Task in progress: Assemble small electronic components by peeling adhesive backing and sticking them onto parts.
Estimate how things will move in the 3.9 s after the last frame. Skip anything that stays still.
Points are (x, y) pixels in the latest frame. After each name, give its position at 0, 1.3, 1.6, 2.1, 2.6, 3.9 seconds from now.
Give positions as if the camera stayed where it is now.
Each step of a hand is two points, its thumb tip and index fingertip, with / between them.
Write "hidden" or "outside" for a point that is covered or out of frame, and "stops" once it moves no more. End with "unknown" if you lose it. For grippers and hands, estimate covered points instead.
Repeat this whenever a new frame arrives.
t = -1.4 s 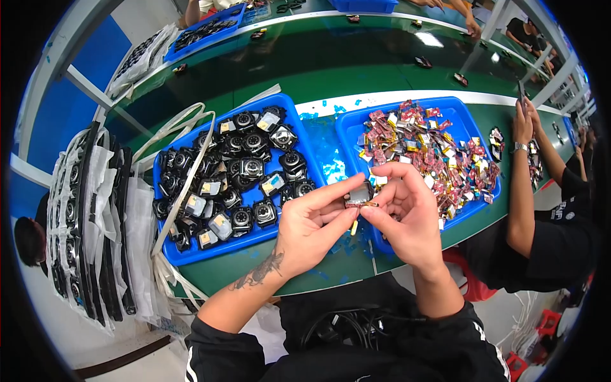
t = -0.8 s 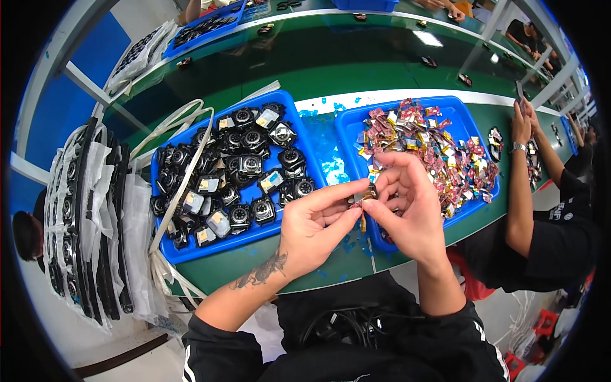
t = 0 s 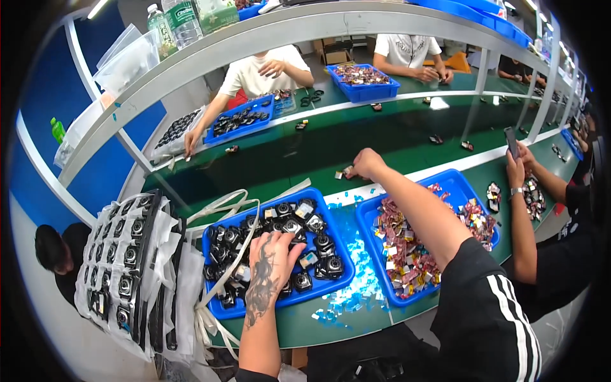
black watch case with circuit board and battery: (349, 172) (413, 156) stops
black watch case: hidden (332, 240) (332, 236) (346, 248) (343, 243) (356, 244)
red circuit board with battery: hidden (427, 209) (406, 229) (372, 250) (357, 249) (370, 250)
left hand: (303, 247)/(295, 235) (332, 243)/(336, 228) (349, 251)/(353, 241) (366, 263)/(366, 255) (358, 257)/(361, 253) (359, 261)/(361, 232)
right hand: (351, 174)/(361, 163) (427, 212)/(429, 209) (410, 228)/(416, 223) (373, 253)/(377, 249) (380, 249)/(372, 240) (365, 251)/(365, 247)

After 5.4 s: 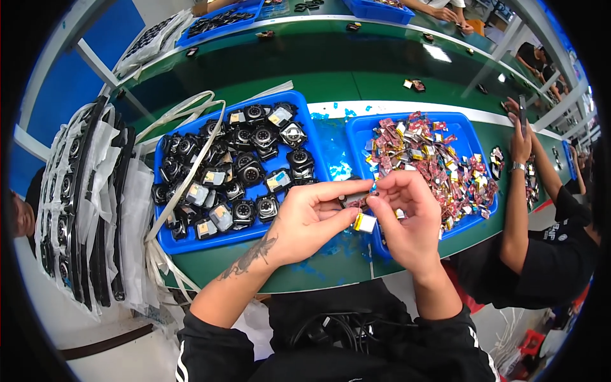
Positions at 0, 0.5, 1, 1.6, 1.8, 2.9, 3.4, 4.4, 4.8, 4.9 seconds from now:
black watch case: (354, 197) (352, 198) (361, 83) (420, 80) stops
red circuit board with battery: (362, 212) (354, 212) (356, 83) (418, 77) stops
black watch case: hidden hidden hidden (278, 152) (283, 154) (309, 165) (329, 197) (337, 193) (336, 193) (330, 189)
red circuit board with battery: hidden hidden hidden hidden hidden (415, 167) (364, 191) (375, 212) (366, 206) (361, 207)
left hand: (354, 211)/(367, 188) (354, 211)/(368, 183) (268, 172)/(256, 153) (268, 160)/(276, 157) (286, 171)/(288, 154) (338, 198)/(344, 170) (359, 236)/(365, 201) (358, 225)/(356, 215) (355, 218)/(355, 209) (353, 216)/(352, 207)
right hand: (369, 202)/(378, 182) (367, 199)/(382, 179) (365, 98)/(371, 83) (393, 80)/(394, 75) (402, 127)/(405, 126) (421, 163)/(413, 150) (379, 182)/(371, 176) (369, 209)/(371, 214) (363, 196)/(366, 196) (365, 193)/(366, 195)

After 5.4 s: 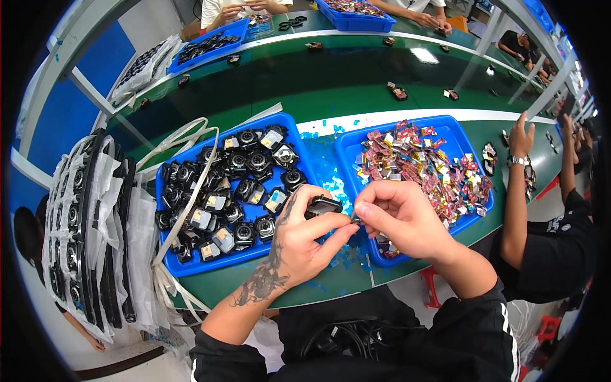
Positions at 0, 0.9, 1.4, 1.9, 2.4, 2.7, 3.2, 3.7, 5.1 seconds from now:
black watch case: (325, 206) (335, 211) (345, 220) (339, 214) (334, 206) (324, 202) (326, 193) (342, 190) (345, 193)
red circuit board with battery: (359, 222) (367, 232) (369, 245) (365, 240) (360, 235) (356, 230) (367, 219) (351, 203) (347, 219)
left hand: (349, 229)/(344, 222) (354, 239)/(349, 233) (360, 254)/(356, 246) (357, 248)/(357, 239) (355, 242)/(355, 237) (353, 234)/(351, 226) (334, 213)/(344, 181) (337, 213)/(337, 170) (340, 219)/(339, 180)
right hand: (358, 210)/(356, 219) (372, 224)/(370, 226) (382, 238)/(378, 238) (375, 234)/(376, 232) (372, 214)/(383, 211) (375, 206)/(373, 197) (374, 207)/(370, 193) (348, 204)/(349, 197) (345, 205)/(363, 203)

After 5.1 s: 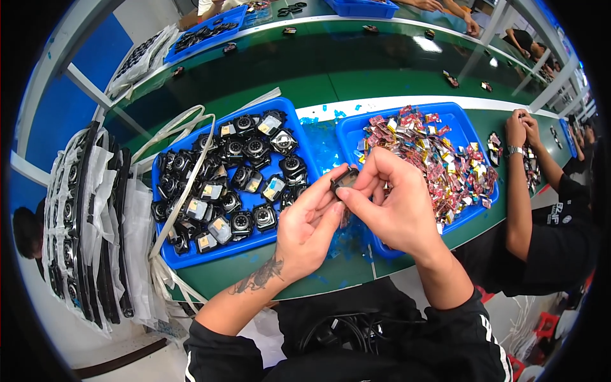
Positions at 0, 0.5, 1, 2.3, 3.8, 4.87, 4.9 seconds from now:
black watch case: (346, 180) (340, 176) (342, 192) (358, 208) (351, 196) (370, 76) (370, 76)
red circuit board with battery: (347, 208) (348, 207) (360, 223) (358, 197) (352, 212) (367, 73) (367, 73)
left hand: (340, 208)/(340, 167) (336, 196)/(321, 155) (343, 216)/(354, 193) (352, 214)/(359, 205) (342, 205)/(336, 178) (249, 165)/(239, 164) (248, 161)/(242, 160)
right hand: (346, 193)/(365, 191) (344, 211)/(356, 192) (371, 210)/(367, 203) (377, 202)/(376, 200) (361, 210)/(372, 173) (366, 82)/(370, 75) (371, 81)/(374, 77)

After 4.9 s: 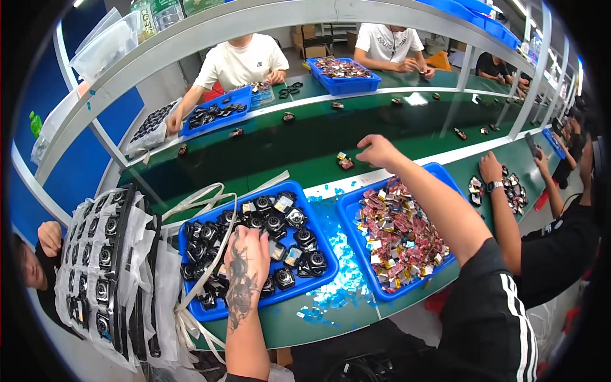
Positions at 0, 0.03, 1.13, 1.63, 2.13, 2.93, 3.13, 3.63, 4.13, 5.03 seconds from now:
black watch case: hidden hidden (309, 241) (338, 252) (323, 248) (344, 262) (342, 261) (342, 248) (356, 249) (356, 253)
red circuit board with battery: hidden hidden (428, 197) (363, 273) (345, 252) (363, 266) (353, 283) (365, 253) (371, 260) (378, 263)
left hand: (266, 238)/(258, 237) (267, 235)/(261, 234) (313, 245)/(313, 226) (363, 275)/(360, 262) (348, 261)/(346, 258) (336, 264)/(337, 253) (341, 269)/(338, 252) (333, 254)/(337, 241) (346, 268)/(344, 250) (349, 273)/(349, 254)
right hand: (356, 160)/(360, 153) (361, 158)/(363, 154) (428, 196)/(427, 194) (368, 258)/(370, 251) (364, 269)/(364, 264) (367, 262)/(365, 256) (357, 273)/(354, 265) (362, 259)/(362, 250) (359, 261)/(363, 255) (362, 263)/(367, 262)

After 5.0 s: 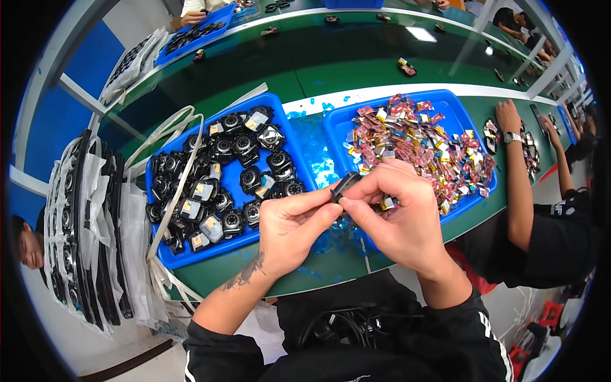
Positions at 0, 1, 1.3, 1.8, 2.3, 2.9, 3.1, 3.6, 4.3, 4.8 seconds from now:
black watch case: (346, 186) (341, 177) (339, 180) (324, 187) (336, 182) (342, 219) (343, 216) (348, 212) (353, 198) (358, 192)
red circuit board with battery: (374, 203) (336, 207) (331, 206) (316, 214) (354, 210) (361, 236) (359, 235) (359, 233) (357, 222) (363, 216)
left hand: (335, 213)/(337, 187) (319, 190)/(324, 180) (321, 190)/(325, 185) (313, 190)/(310, 178) (324, 199)/(329, 188) (343, 230)/(340, 223) (346, 230)/(342, 221) (352, 230)/(349, 221) (345, 222)/(355, 197) (349, 217)/(359, 193)
right hand: (352, 202)/(359, 202) (329, 216)/(333, 201) (340, 215)/(345, 201) (310, 235)/(317, 206) (363, 211)/(360, 202) (373, 229)/(373, 207) (372, 231)/(369, 217) (375, 220)/(377, 218) (363, 212)/(382, 200) (366, 209)/(386, 194)

